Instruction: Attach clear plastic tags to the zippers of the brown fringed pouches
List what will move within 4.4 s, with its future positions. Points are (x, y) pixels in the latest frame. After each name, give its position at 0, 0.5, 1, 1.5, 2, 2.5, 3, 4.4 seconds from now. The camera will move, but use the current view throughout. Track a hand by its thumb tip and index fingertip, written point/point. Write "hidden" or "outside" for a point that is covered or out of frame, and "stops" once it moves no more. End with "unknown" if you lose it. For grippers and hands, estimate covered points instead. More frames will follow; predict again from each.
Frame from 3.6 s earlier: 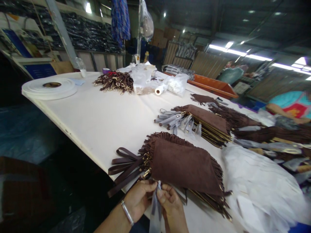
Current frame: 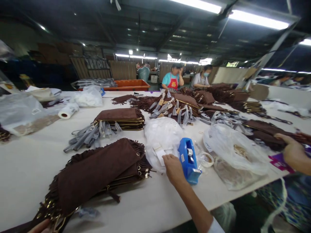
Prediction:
clear plastic sleeve: hidden hidden hidden (165, 163) (167, 175) (151, 200) outside outside
right hand: (168, 163)/(162, 159) (164, 164)/(160, 162) (163, 163)/(164, 166) (167, 162)/(165, 165) (170, 189)/(170, 195) (159, 194)/(158, 185) outside outside

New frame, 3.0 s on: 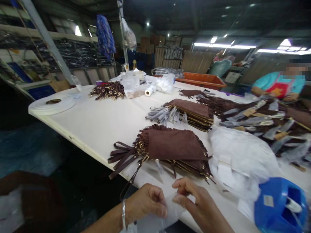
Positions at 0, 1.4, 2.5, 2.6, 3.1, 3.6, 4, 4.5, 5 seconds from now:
clear plastic sleeve: (163, 214) (99, 208) (110, 197) (113, 195) (117, 192) (128, 183) (131, 178) (134, 180) (135, 177)
left hand: (170, 215)/(165, 208) (101, 208)/(99, 212) (108, 200)/(110, 203) (110, 198)/(114, 201) (116, 190)/(118, 198) (132, 175)/(135, 180) (138, 166)/(141, 169) (140, 165)/(141, 169) (141, 161)/(143, 163)
right hand: (176, 196)/(175, 190) (125, 172)/(128, 174) (119, 180)/(122, 182) (121, 180)/(122, 184) (143, 160)/(144, 161) (143, 161)/(143, 164) (144, 160)/(143, 163) (144, 165)/(143, 167) (145, 163)/(144, 167)

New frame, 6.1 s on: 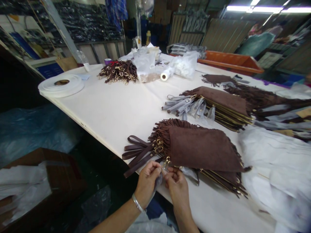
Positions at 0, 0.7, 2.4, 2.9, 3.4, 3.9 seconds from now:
clear plastic sleeve: (158, 180) (155, 195) hidden hidden (163, 189) (153, 191)
small piece of clear tape: hidden hidden outside outside outside (163, 172)
right hand: (165, 171)/(168, 171) (166, 172)/(167, 173) outside outside outside (167, 175)/(163, 179)

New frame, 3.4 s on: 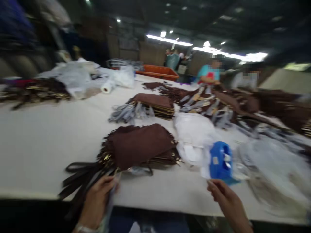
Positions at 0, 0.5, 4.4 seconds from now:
clear plastic sleeve: (110, 204) (95, 215) (111, 199)
small piece of clear tape: (207, 181) (104, 187) hidden
left hand: (119, 176)/(119, 177) (108, 187)/(108, 187) (114, 183)/(113, 184)
right hand: (207, 185)/(205, 186) (109, 187)/(105, 194) (114, 193)/(113, 193)

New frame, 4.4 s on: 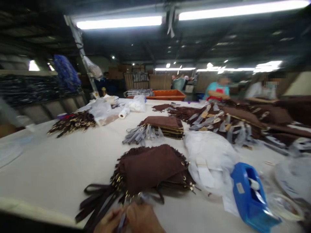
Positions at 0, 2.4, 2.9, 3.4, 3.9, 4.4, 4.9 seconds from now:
clear plastic sleeve: (122, 221) hidden hidden (122, 225) outside outside outside

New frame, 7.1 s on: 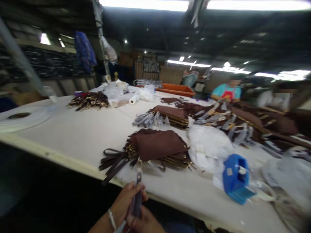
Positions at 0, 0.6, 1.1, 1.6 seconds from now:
clear plastic sleeve: (138, 197) (126, 196) (130, 196) (130, 195)
left hand: (141, 182)/(143, 186) (129, 185)/(133, 194) (131, 187)/(134, 195) (132, 188)/(135, 197)
right hand: (136, 217)/(132, 212) (133, 158)/(131, 164) stops

